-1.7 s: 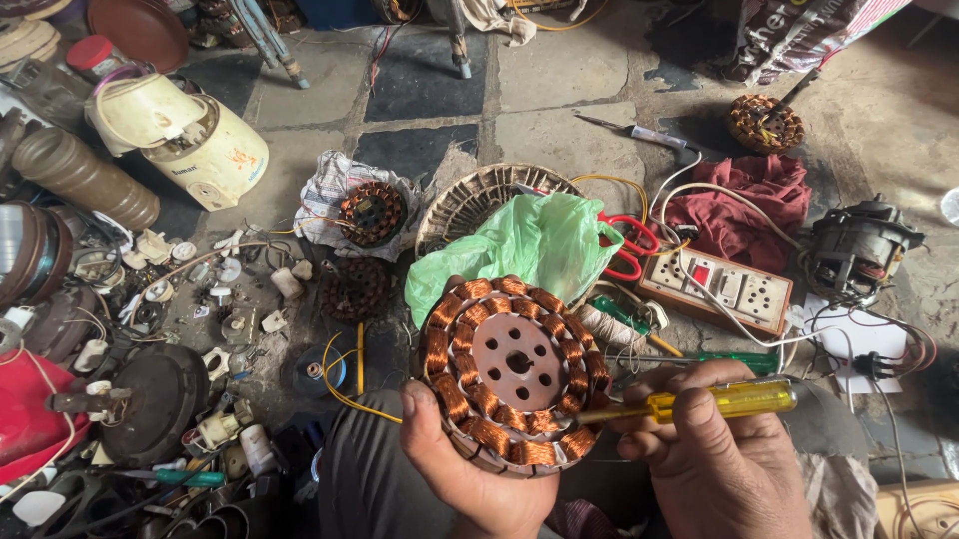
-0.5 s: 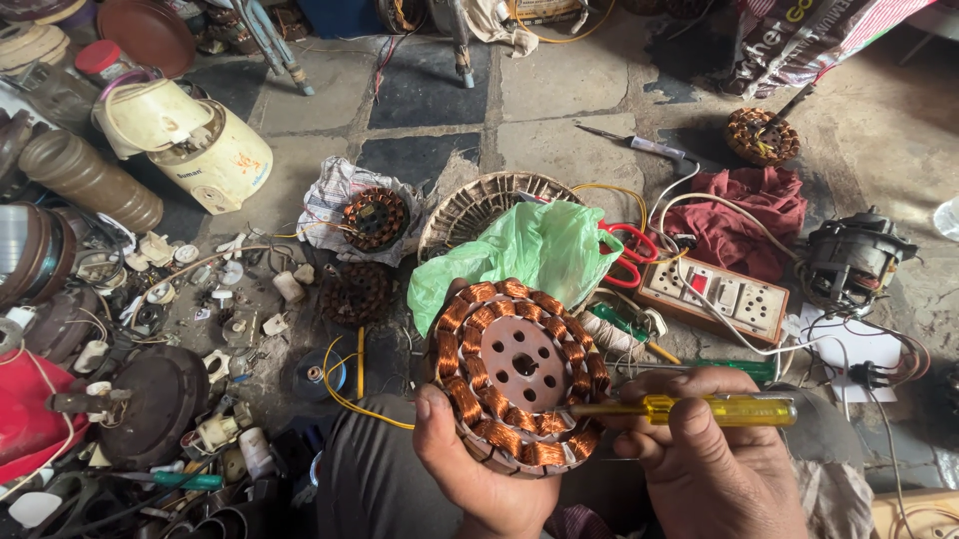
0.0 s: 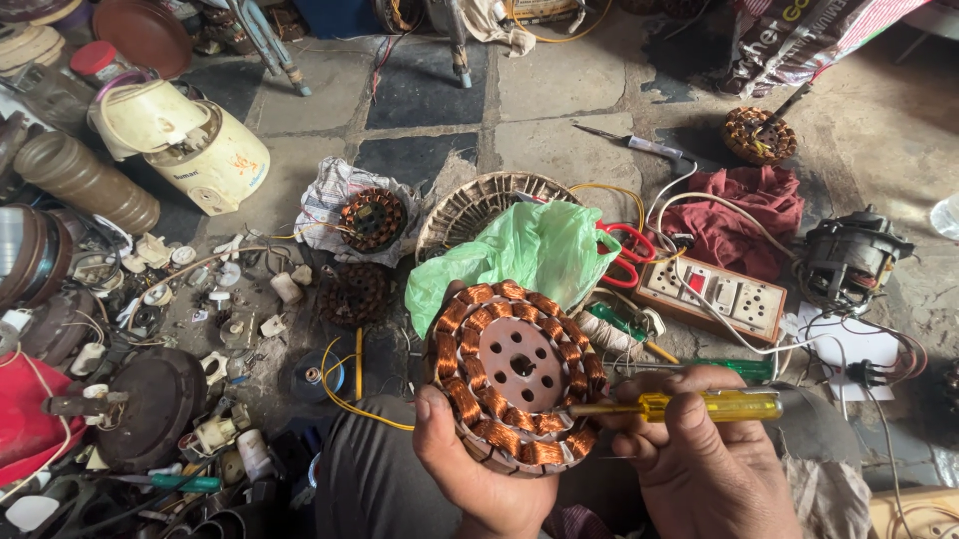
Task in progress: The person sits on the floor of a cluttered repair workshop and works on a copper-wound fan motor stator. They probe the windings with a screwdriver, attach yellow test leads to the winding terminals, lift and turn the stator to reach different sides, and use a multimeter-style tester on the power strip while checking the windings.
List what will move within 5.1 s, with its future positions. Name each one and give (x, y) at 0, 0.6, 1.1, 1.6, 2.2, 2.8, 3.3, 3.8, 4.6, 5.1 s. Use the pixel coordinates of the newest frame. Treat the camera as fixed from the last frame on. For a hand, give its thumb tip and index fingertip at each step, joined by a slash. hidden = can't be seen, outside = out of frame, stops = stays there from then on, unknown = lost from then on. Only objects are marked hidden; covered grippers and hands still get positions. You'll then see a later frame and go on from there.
copper-wound fan stator with brown perforated centre: (517, 374) (515, 375) (516, 378) (514, 376) (515, 374) (524, 377) (524, 379) (540, 388) (541, 382) (523, 358)
yellow-handled screwdriver: (674, 407) (667, 415) (697, 397) (742, 399) (725, 400) (672, 425) (665, 425) (815, 369) (639, 372) (780, 336)
left hand: (422, 398)/(469, 306) (418, 397)/(480, 324) (413, 395)/(469, 308) (406, 389)/(476, 297) (411, 384)/(479, 300) (420, 390)/(488, 314) (421, 394)/(488, 306) (446, 392)/(497, 304) (442, 382)/(513, 315) (427, 360)/(487, 307)
right hand: (695, 405)/(684, 383) (694, 410)/(677, 390) (744, 390)/(716, 367) (814, 386)/(748, 383) (789, 380)/(731, 375) (689, 427)/(671, 406) (685, 426)/(676, 404) (861, 360)/(824, 354) (595, 396)/(582, 384) (727, 374)/(729, 366)

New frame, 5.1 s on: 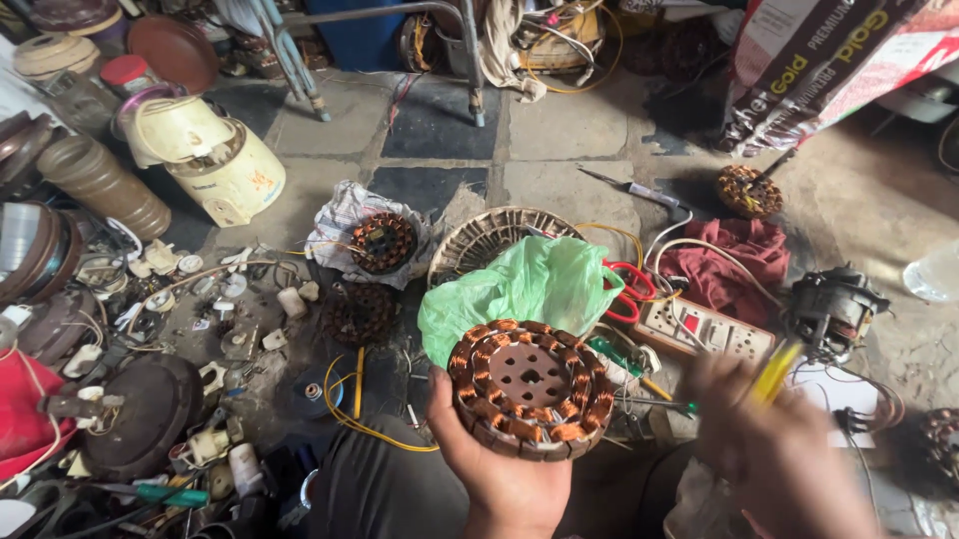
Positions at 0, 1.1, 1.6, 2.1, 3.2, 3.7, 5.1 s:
copper-wound fan stator with brown perforated centre: (529, 386) (563, 404) (574, 413) (579, 415) (559, 404) (567, 408) (544, 394)
yellow-handled screwdriver: (770, 377) outside outside hidden hidden hidden hidden
left hand: (437, 382)/(496, 335) (521, 383)/(536, 321) (552, 392)/(538, 327) (557, 397)/(539, 331) (503, 372)/(551, 338) (541, 392)/(523, 328) (571, 447)/(499, 317)
right hand: (719, 414)/(721, 406) (763, 509)/(777, 496) (662, 458)/(655, 442) (668, 446)/(665, 449) (718, 441)/(706, 430) (666, 426)/(658, 381) (637, 429)/(630, 399)

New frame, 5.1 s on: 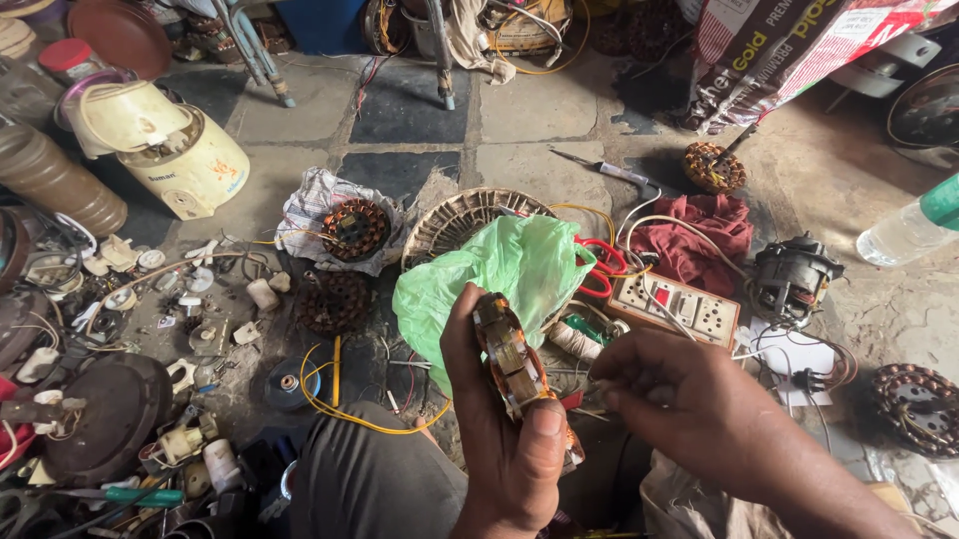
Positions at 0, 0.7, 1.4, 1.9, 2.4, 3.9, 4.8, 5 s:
copper-wound fan stator with brown perforated centre: (518, 371) (507, 376) (474, 354) (492, 307) (490, 293) stops
yellow test lead wires: (333, 413) (333, 413) (333, 413) (333, 413) (333, 413) (333, 413) (265, 399) (257, 407)
left hand: (541, 415)/(470, 295) (532, 422)/(457, 294) (440, 370)/(419, 294) (431, 309)/(473, 277) (448, 320)/(464, 301) (360, 380)/(291, 380) (242, 410)/(261, 387) (246, 434)/(259, 420)
right hand: (610, 400)/(603, 372) (628, 390)/(616, 351) (741, 334)/(736, 302) (578, 396)/(569, 359) (568, 340)/(551, 304) (592, 434)/(585, 412) (682, 290)/(658, 276) (652, 285)/(644, 283)

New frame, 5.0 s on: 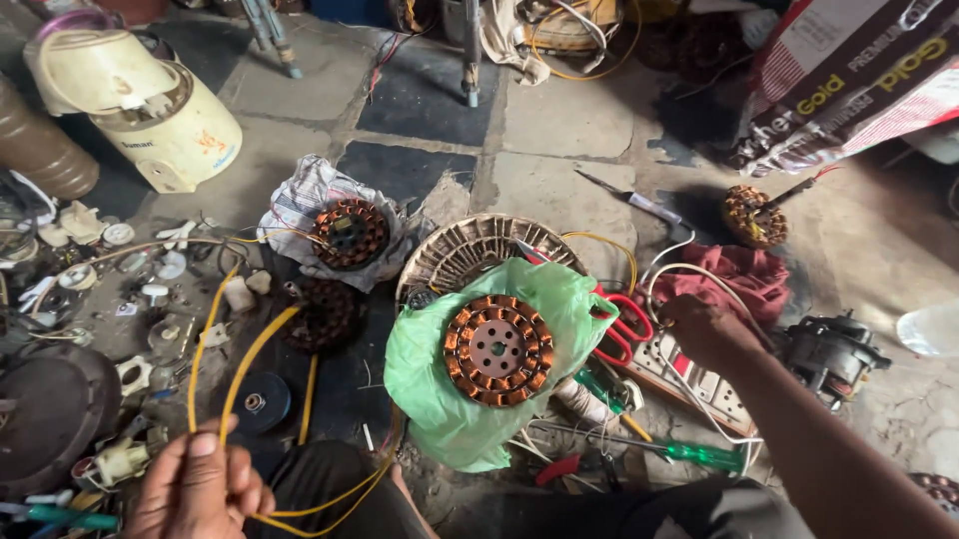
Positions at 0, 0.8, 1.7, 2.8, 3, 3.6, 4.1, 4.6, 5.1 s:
yellow test lead wires: (213, 442) (281, 448) (479, 492) (443, 365) (440, 360) (429, 358) stops
left hand: (205, 444)/(223, 426) (286, 440)/(287, 418) (494, 497)/(478, 475) (434, 366)/(438, 360) (432, 364)/(436, 358) (423, 363)/(427, 355) stops
right hand: (664, 325)/(656, 320) (693, 333)/(682, 305) (593, 494)/(581, 473) (705, 372)/(694, 356) (676, 341)/(671, 327) (639, 327)/(633, 315) (620, 324)/(611, 313) stops

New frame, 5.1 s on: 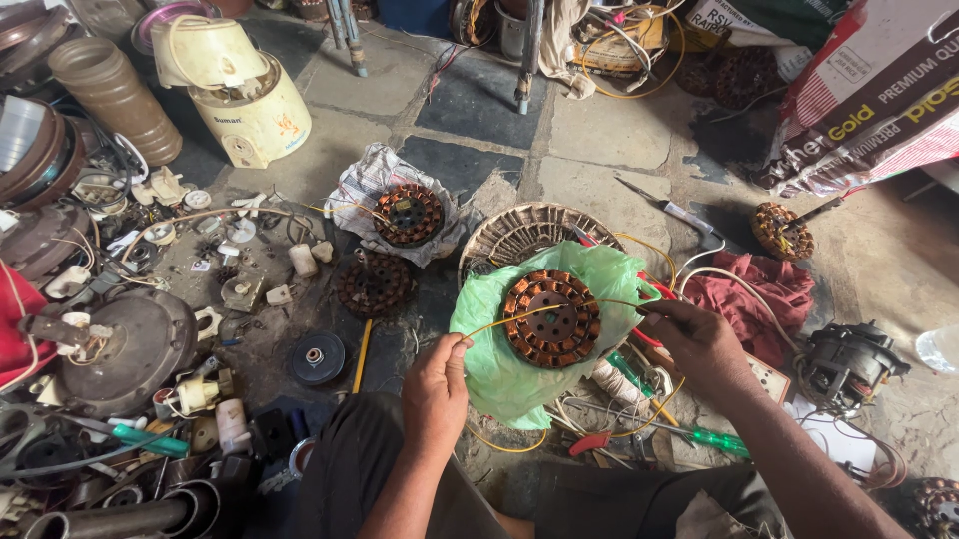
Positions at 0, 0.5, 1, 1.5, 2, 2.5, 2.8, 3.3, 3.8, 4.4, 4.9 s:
yellow test lead wires: (474, 335) (479, 345) (476, 346) (473, 345) (471, 345) (472, 346) (473, 346) (473, 345) (463, 341) (537, 440) (366, 391)
left hand: (461, 344)/(466, 339) (471, 351)/(475, 347) (463, 356)/(468, 349) (460, 356)/(465, 351) (459, 354)/(464, 349) (459, 355)/(465, 351) (460, 356)/(465, 351) (461, 355)/(468, 350) (450, 356)/(459, 349) (533, 466)/(543, 458) (369, 403)/(383, 401)
right hand: (651, 323)/(644, 314) (651, 322)/(643, 314) (652, 324)/(646, 313) (655, 323)/(648, 313) (654, 322)/(648, 314) (656, 322)/(650, 314) (655, 323)/(651, 314) (657, 322)/(651, 314) (662, 319)/(654, 309) (561, 477)/(565, 460) (666, 367)/(698, 328)

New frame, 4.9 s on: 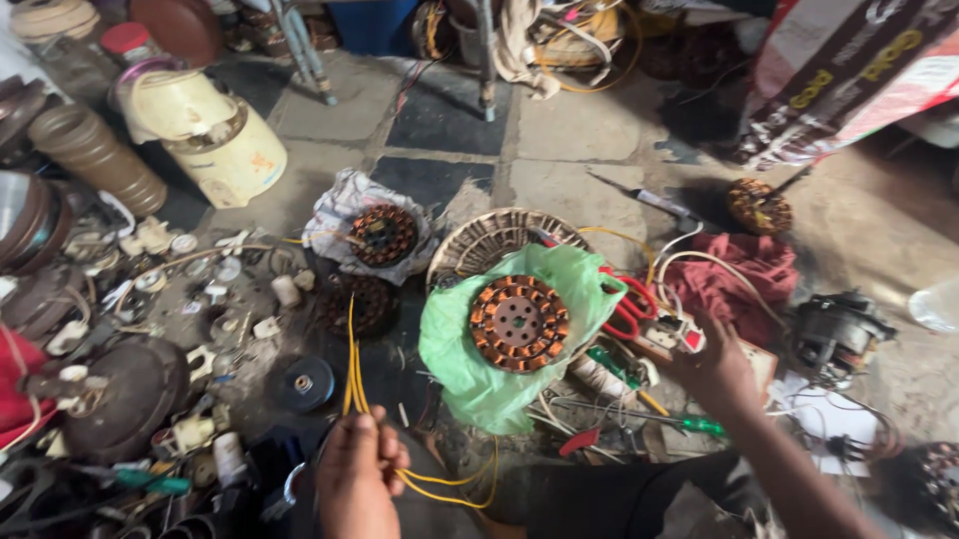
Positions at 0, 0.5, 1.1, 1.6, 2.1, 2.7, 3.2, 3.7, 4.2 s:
yellow test lead wires: (360, 412) (338, 428) (360, 429) stops
left hand: (365, 422)/(379, 419) (336, 431)/(340, 412) (548, 347)/(536, 329) (515, 326)/(511, 324) (537, 345)/(530, 331) (518, 350)/(511, 342) (513, 350)/(506, 338) (542, 337)/(535, 333) (548, 316)/(540, 305)
right hand: (661, 355)/(689, 312) (671, 326)/(684, 314) (723, 445)/(738, 409) outside (631, 462)/(632, 445) (602, 455)/(606, 457) (608, 455)/(609, 452) (613, 382)/(613, 364) (567, 351)/(566, 335)

